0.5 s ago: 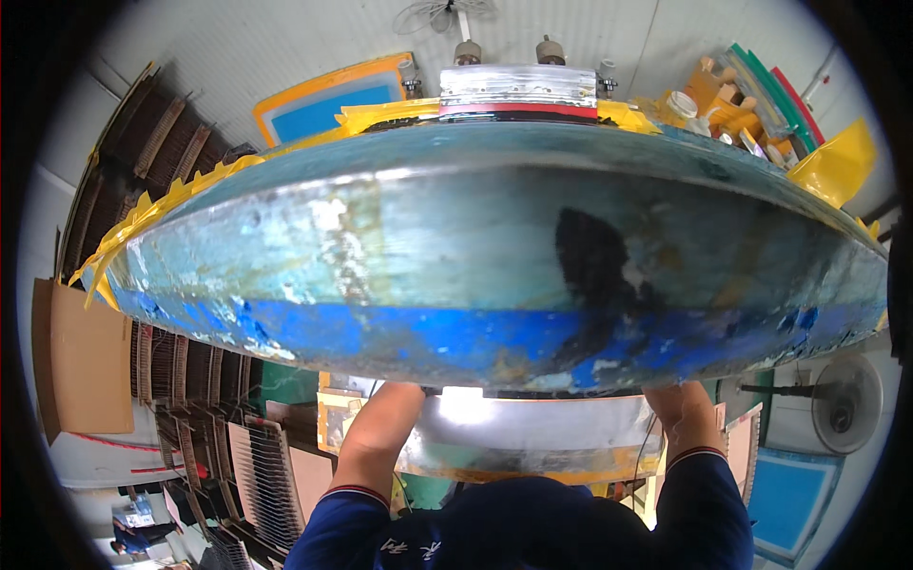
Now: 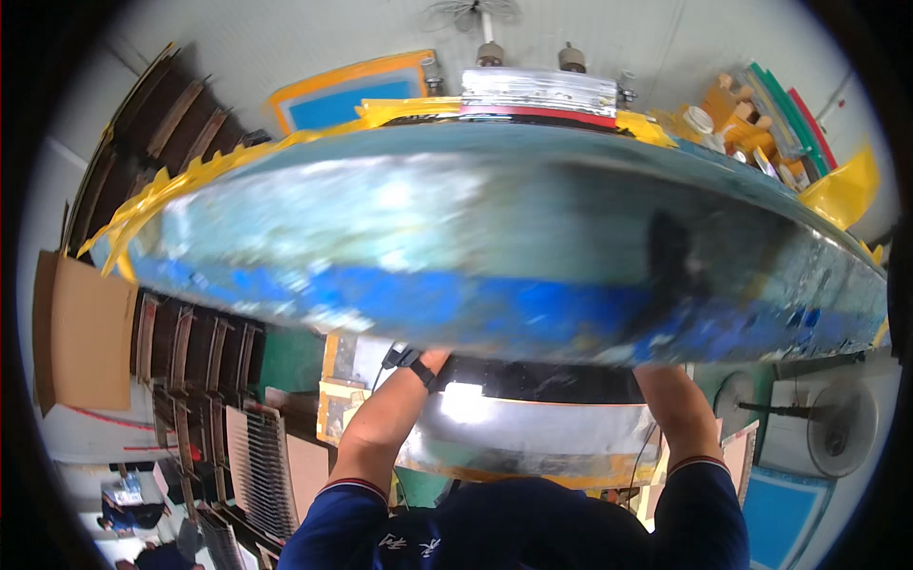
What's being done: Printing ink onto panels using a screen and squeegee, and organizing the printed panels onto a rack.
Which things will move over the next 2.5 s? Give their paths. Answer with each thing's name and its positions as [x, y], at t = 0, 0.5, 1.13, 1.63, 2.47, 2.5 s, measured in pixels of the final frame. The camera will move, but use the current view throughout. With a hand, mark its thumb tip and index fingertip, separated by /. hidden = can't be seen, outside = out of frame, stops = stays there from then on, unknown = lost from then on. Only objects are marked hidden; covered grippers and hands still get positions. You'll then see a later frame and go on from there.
left hand: [479, 303]/[481, 287] [472, 434]/[478, 419] [583, 543]/[598, 538] [626, 517]/[646, 503] [662, 530]/[669, 528] [659, 533]/[669, 529]
right hand: [567, 293]/[575, 261] [601, 397]/[607, 373] outside/[607, 566] [612, 567]/[612, 564] [607, 554]/[602, 554] [608, 559]/[602, 558]

